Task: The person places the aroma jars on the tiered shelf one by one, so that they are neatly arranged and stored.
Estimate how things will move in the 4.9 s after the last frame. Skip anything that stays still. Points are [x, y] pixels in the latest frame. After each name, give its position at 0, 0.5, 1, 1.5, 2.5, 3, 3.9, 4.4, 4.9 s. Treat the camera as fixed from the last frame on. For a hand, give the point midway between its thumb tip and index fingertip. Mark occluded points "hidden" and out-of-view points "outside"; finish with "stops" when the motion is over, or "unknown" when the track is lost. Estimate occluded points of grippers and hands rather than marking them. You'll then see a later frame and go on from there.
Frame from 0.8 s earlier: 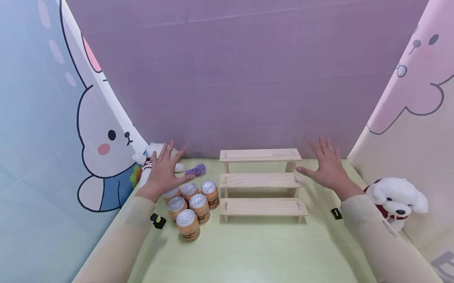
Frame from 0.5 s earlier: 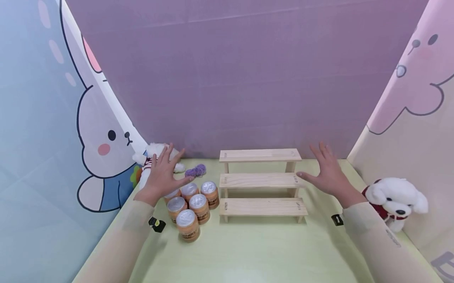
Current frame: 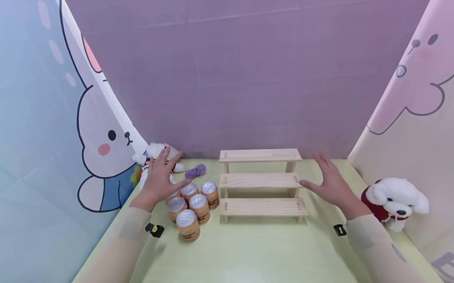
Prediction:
left hand: [184, 167] [181, 171] [179, 179] [179, 188] [184, 210] [188, 217] [192, 222] [195, 225] [194, 226]
right hand: [307, 168] [307, 178] [308, 187] [303, 196] [298, 206] stops

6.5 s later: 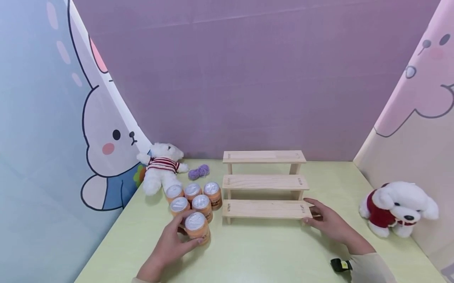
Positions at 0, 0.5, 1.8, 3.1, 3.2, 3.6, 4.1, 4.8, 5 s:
orange aroma jar with silver lid: [197, 228] [196, 220] [208, 185] [231, 171] [232, 171] [238, 166] [240, 159] [247, 152] [249, 152]
left hand: [197, 226] [195, 216] [208, 184] [231, 169] [232, 168] [238, 162] [240, 156] [247, 149] [249, 148]

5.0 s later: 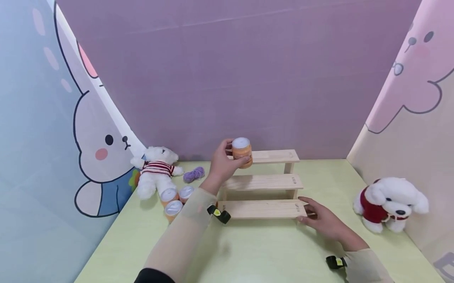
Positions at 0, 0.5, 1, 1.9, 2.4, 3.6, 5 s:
orange aroma jar with silver lid: [242, 153] [245, 151] [252, 149] [269, 147] [272, 147] stops
left hand: [242, 149] [245, 147] [249, 149] [264, 148] [268, 147] [268, 147] [257, 153]

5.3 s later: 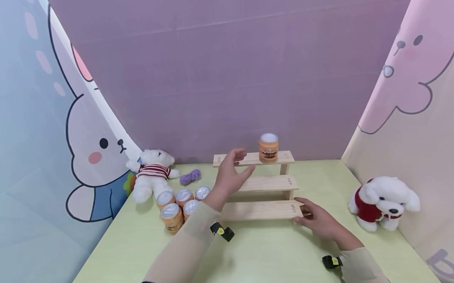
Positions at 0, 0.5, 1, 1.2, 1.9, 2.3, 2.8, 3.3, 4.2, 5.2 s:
left hand: [249, 158] [241, 166] [234, 175] [231, 177] [221, 189] [211, 194] [188, 197] [174, 202] [167, 212] [168, 216]

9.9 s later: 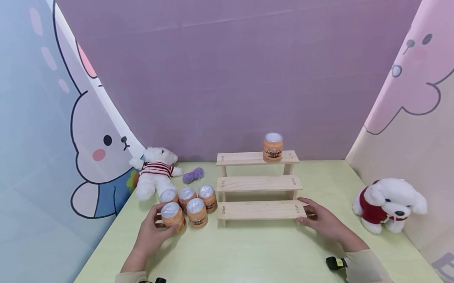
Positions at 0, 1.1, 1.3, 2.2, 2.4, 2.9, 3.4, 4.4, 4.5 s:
orange aroma jar with silver lid: [173, 218] [174, 202] [178, 198] [192, 180] [196, 177] [204, 170] [213, 163] [228, 153] [229, 152]
left hand: [171, 215] [172, 199] [176, 196] [191, 178] [194, 175] [203, 168] [212, 161] [228, 150] [228, 150]

